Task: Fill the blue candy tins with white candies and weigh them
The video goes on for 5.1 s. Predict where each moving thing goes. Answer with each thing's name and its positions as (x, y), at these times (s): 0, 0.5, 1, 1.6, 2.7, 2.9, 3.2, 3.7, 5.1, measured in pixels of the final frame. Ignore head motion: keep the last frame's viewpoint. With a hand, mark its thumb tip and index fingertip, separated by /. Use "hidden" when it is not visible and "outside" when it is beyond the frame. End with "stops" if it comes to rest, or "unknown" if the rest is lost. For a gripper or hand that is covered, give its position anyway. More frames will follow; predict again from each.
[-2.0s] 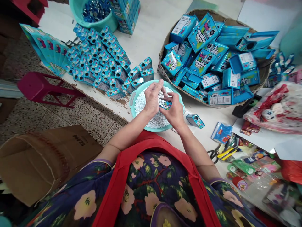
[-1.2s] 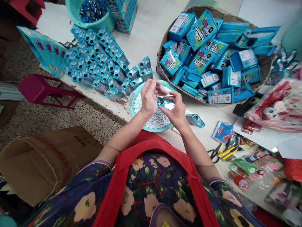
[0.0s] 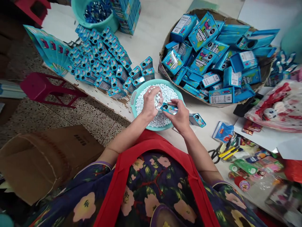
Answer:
blue candy tin: (169, 109) (166, 107) (166, 107) (166, 103) (175, 107) (168, 107) (167, 107) (168, 107) (210, 137)
blue candy tin: (197, 120) (197, 120) (197, 120) (197, 120) (197, 120) (197, 120) (197, 120) (197, 120) (207, 113)
left hand: (160, 87)/(158, 92) (160, 83)/(160, 91) (163, 78)/(161, 87) (159, 82)/(160, 83) (155, 84)/(156, 93) (157, 80)/(157, 91) (162, 80)/(161, 92) (163, 76)/(165, 89) (198, 114)/(203, 109)
right hand: (164, 112)/(170, 102) (161, 109)/(164, 99) (161, 107)/(166, 97) (158, 104)/(167, 92) (169, 109)/(178, 99) (163, 108)/(169, 98) (162, 108)/(166, 96) (163, 107)/(166, 96) (208, 133)/(220, 133)

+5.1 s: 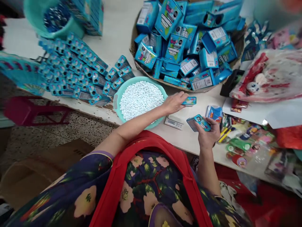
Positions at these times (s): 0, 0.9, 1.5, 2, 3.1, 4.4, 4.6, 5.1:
blue candy tin: (199, 124) (183, 111) (183, 111) (168, 103) (162, 102) hidden hidden hidden
blue candy tin: (189, 101) (105, 102) (106, 102) (106, 102) (106, 102) hidden hidden hidden
cluster of open blue candy tins: (73, 71) (73, 71) (73, 71) (73, 71) (73, 71) (62, 73) (59, 71) (55, 68)
left hand: (182, 104)/(186, 97) (109, 103)/(99, 102) (145, 102)/(145, 98) (151, 84)/(161, 88) (148, 106)/(151, 93) (93, 101)/(71, 96) (91, 97)/(71, 94) (113, 100)/(111, 90)
right hand: (195, 120)/(207, 117) (198, 74)/(212, 66) (181, 110)/(192, 102) (167, 107)/(170, 98) (157, 109)/(163, 99) (88, 96)/(108, 80) (86, 93)/(104, 75) (134, 80)/(121, 57)

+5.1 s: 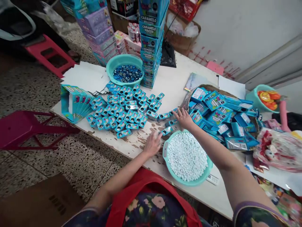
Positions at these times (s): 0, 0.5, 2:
stack of blue candy tins: (153, 16) (153, 16) outside
small group of blue candy tins: (168, 121) (166, 116) (157, 107)
left hand: (157, 144)/(160, 135) (150, 127)/(153, 121) outside
right hand: (180, 129)/(173, 111) (178, 124)/(166, 113) unknown

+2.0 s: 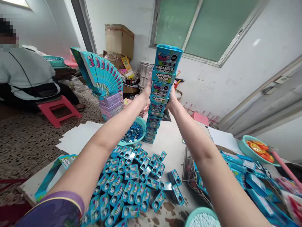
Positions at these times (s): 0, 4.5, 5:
stack of blue candy tins: hidden (174, 113) (187, 110)

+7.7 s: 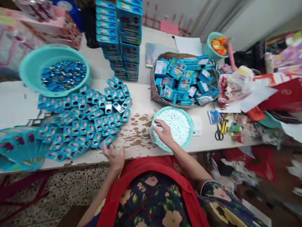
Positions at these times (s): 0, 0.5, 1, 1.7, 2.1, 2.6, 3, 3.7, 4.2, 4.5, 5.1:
blue candy tin: hidden (216, 92) (213, 97) (212, 136) (190, 130) (189, 129) (191, 128) (193, 126) (193, 125) (193, 125) (198, 124)
cluster of open blue candy tins: (85, 120) (95, 117) stops
left hand: (123, 146)/(111, 144) (172, 128)/(164, 119) (168, 121)/(165, 119) (166, 117)/(168, 119) (182, 115)/(182, 119) (192, 114)/(185, 115) (196, 111)/(188, 116) (200, 111)/(193, 117) (201, 110)/(196, 118) (201, 109)/(196, 116) (179, 114)/(178, 117)
right hand: (152, 125)/(152, 119) (210, 98)/(213, 94) (212, 100)/(216, 95) (206, 141)/(205, 133) (187, 136)/(189, 129) (188, 132)/(188, 126) (189, 131)/(190, 125) (191, 130)/(192, 124) (191, 129)/(191, 123) (191, 127)/(191, 122) (197, 128)/(196, 120)

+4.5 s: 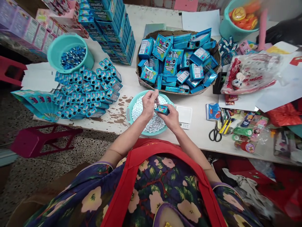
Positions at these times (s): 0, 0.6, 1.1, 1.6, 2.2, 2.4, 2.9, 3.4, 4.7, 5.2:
blue candy tin: (161, 110) (168, 110) (169, 114) (160, 112) (163, 112) (162, 109) (159, 108) (165, 110) (186, 110) (181, 109)
blue candy tin: (170, 79) (170, 79) (170, 79) (170, 79) (170, 79) (170, 79) (170, 79) (170, 79) (170, 79) (169, 62)
left hand: (157, 88)/(156, 97) (155, 98)/(154, 102) (154, 100)/(150, 104) (150, 94)/(149, 99) (159, 90)/(156, 96) (158, 88)/(154, 94) (157, 88)/(155, 95) (143, 83)/(146, 91) (156, 108)/(151, 105) (153, 106)/(153, 106)
right hand: (158, 112)/(161, 107) (164, 114)/(169, 107) (165, 117)/(169, 111) (158, 116)/(159, 110) (160, 115)/(163, 110) (158, 113)/(162, 108) (159, 112)/(160, 107) (161, 114)/(166, 107) (185, 104)/(194, 98) (166, 62)/(174, 58)

